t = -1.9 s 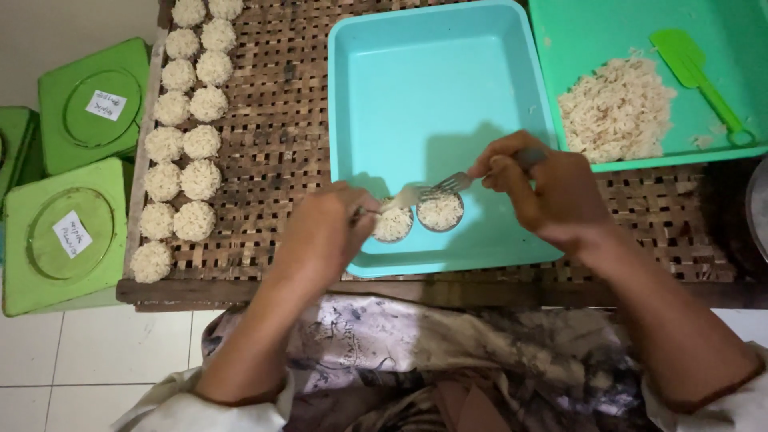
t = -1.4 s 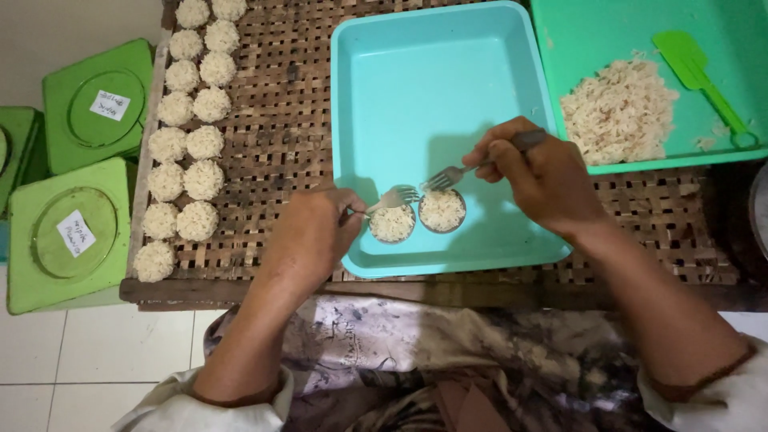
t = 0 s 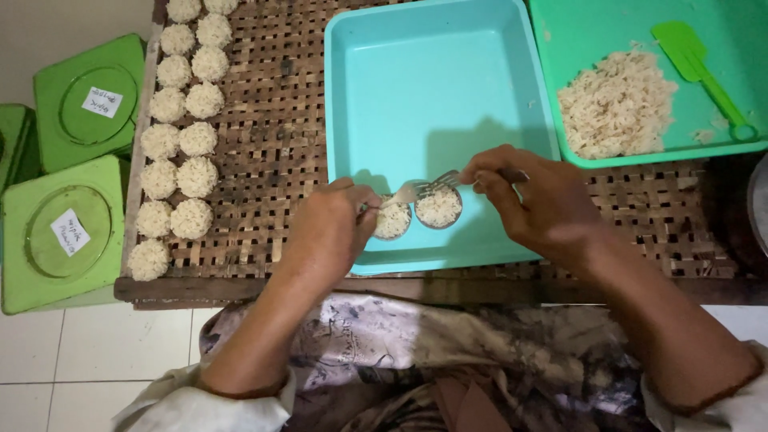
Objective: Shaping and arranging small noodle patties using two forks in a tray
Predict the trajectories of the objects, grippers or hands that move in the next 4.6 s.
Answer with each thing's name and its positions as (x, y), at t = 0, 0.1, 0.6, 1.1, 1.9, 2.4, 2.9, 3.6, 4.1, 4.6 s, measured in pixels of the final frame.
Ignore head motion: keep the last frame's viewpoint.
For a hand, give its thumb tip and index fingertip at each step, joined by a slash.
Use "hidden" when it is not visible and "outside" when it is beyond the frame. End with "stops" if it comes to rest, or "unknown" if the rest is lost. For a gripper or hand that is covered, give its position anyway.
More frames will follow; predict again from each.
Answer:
metal fork: (384, 202) (386, 200) (390, 202) (372, 203) (383, 226) (382, 224) (382, 224) (382, 220) (383, 222) (392, 221)
metal fork: (470, 176) (470, 179) (476, 171) (488, 172) (481, 186) (474, 187) (479, 194) (466, 202) (471, 193) (476, 197)
left hand: (366, 218)/(373, 216) (368, 215)/(375, 213) (374, 214)/(382, 209) (357, 211)/(363, 207) (369, 231)/(371, 224) (370, 236)/(369, 232) (369, 231)/(374, 224) (370, 233)/(370, 230) (369, 227)/(372, 224) (377, 227)/(380, 228)
right hand: (483, 168)/(467, 171) (482, 167)/(468, 171) (486, 172)/(477, 168) (502, 164)/(494, 164) (496, 178)/(487, 178) (484, 190)/(474, 181) (489, 192)/(480, 192) (473, 205)/(463, 202) (481, 191)/(470, 186) (485, 189)/(479, 191)

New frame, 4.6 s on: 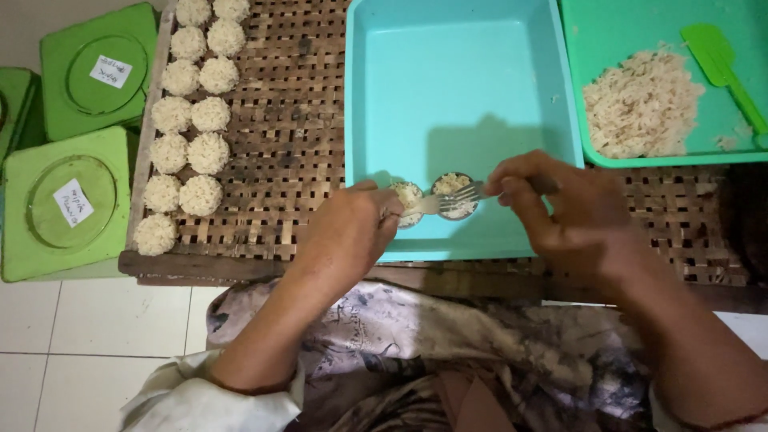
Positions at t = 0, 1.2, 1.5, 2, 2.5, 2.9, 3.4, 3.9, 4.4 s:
metal fork: (404, 210) (387, 209) (385, 207) (402, 206) (411, 215) (405, 214) (391, 192) (399, 190) (406, 190)
metal fork: (494, 188) (497, 174) (489, 179) (516, 176) (505, 190) (499, 193) (511, 169) (498, 167) (520, 172)
left hand: (389, 215)/(391, 217) (375, 217)/(380, 213) (377, 212)/(376, 212) (386, 209)/(387, 211) (396, 223)/(394, 223) (390, 224)/(395, 217) (377, 204)/(380, 199) (386, 196)/(389, 197) (391, 195)/(394, 195)
right hand: (505, 181)/(497, 183) (513, 173)/(502, 173) (499, 181)/(490, 174) (527, 172)/(523, 167) (517, 179)/(506, 181) (509, 195)/(495, 191) (524, 165)/(520, 158) (508, 175)/(499, 164) (527, 167)/(520, 167)

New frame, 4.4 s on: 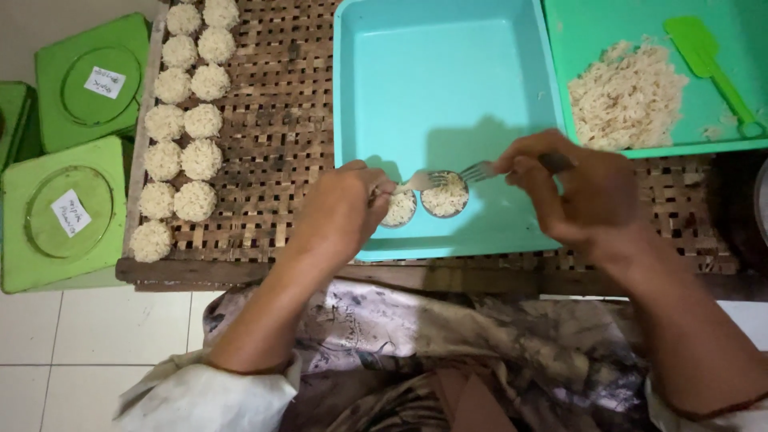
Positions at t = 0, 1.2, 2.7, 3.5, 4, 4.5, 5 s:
metal fork: (397, 188) (366, 185) (359, 189) (343, 191) (322, 214) stops
metal fork: (505, 167) (484, 189) (479, 180) (507, 156) (429, 170) (430, 167) (436, 173)
left hand: (382, 194)/(385, 194) (352, 194)/(358, 192) (346, 198)/(351, 194) (330, 204)/(335, 205) (308, 223)/(315, 220) (314, 224)/(318, 222) (314, 228)/(319, 218)
right hand: (512, 162)/(506, 162) (494, 194)/(488, 194) (489, 180)/(481, 174) (526, 144)/(516, 155) (441, 160)/(432, 171) (444, 161)/(437, 159) (450, 172)/(440, 170)

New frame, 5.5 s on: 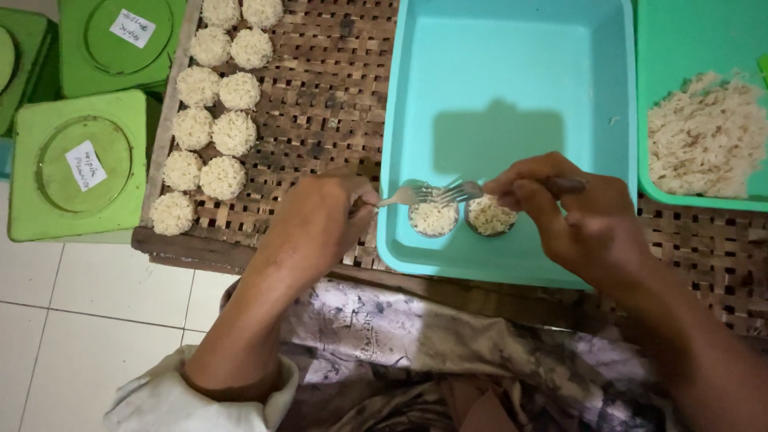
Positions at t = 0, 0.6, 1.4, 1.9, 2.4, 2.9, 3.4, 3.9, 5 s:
metal fork: (383, 202) (373, 209) (376, 208) (376, 202) (385, 211) (385, 211) (390, 213) (396, 218) (378, 223)
metal fork: (499, 188) (495, 187) (513, 176) (502, 189) (497, 184) (501, 188) (512, 198) (521, 193) (495, 207)
left hand: (371, 209)/(372, 206) (360, 217)/(363, 215) (362, 215)/(363, 212) (362, 217)/(366, 208) (372, 220)/(376, 214) (371, 219)/(374, 217) (374, 224)/(381, 222) (379, 223)/(385, 223) (370, 230)/(364, 224)
right hand: (515, 188)/(507, 184) (509, 184)/(502, 183) (527, 175)/(519, 172) (517, 182)/(511, 182) (509, 184)/(505, 177) (515, 182)/(508, 184) (527, 199)/(517, 197) (534, 186)/(527, 187) (504, 213)/(496, 209)

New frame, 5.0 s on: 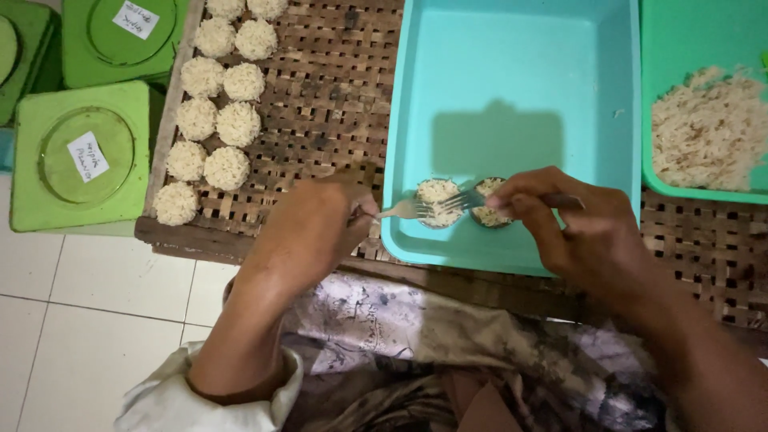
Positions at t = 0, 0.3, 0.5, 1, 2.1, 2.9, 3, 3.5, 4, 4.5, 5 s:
metal fork: (382, 215) (386, 211) (386, 210) (376, 214) (377, 209) (385, 216) (379, 213) (381, 202) (401, 214) (398, 217) (390, 218)
metal fork: (502, 199) (504, 201) (499, 202) (495, 199) (488, 197) (481, 176) (477, 178) (529, 187) (510, 193) (501, 192) (502, 197)
left hand: (373, 222)/(367, 216) (369, 218)/(371, 210) (371, 212)/(369, 223) (365, 226)/(363, 216) (361, 220)/(361, 216) (369, 224)/(362, 222) (369, 217)/(362, 219) (366, 209)/(363, 204) (384, 223)/(390, 215) (381, 221)/(385, 224) (374, 228)/(377, 220)
right hand: (510, 205)/(502, 201) (522, 202)/(511, 201) (505, 208)/(498, 201) (504, 202)/(495, 197) (498, 201)/(491, 192) (490, 178)/(486, 166) (487, 180)/(479, 170) (540, 181)/(543, 176) (519, 188)/(514, 182) (506, 200)/(496, 192) (514, 201)/(504, 203)

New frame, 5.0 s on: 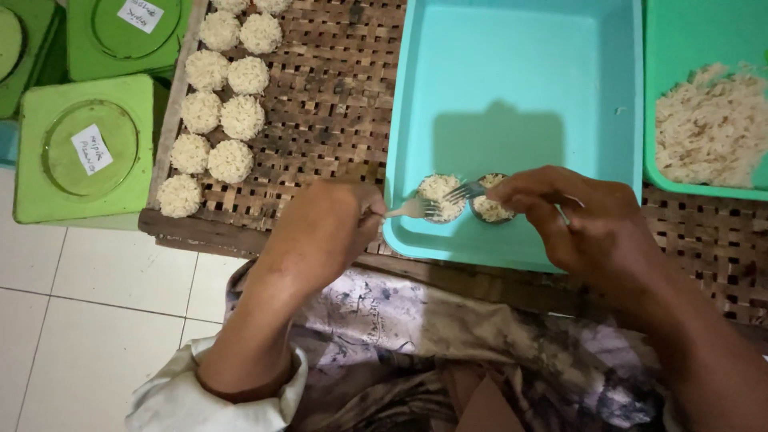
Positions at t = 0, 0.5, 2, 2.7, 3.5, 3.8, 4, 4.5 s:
metal fork: (390, 214) (378, 207) (405, 205) (403, 190) (400, 192) (399, 192) (397, 177) (499, 116)
metal fork: (503, 192) (498, 197) (525, 170) (548, 153) (514, 166) (508, 165) (515, 163) (508, 107)
left hand: (374, 224)/(377, 216) (364, 214)/(359, 205) (388, 207)/(390, 207) (393, 205)/(380, 201) (381, 193)/(385, 189) (384, 193)/(384, 194) (376, 182)/(380, 186) (474, 151)/(493, 142)
right hand: (515, 196)/(505, 198) (507, 211)/(495, 204) (539, 169)/(533, 161) (567, 145)/(565, 121) (535, 160)/(528, 147) (514, 170)/(513, 160) (525, 167)/(518, 161) (536, 157)/(501, 149)

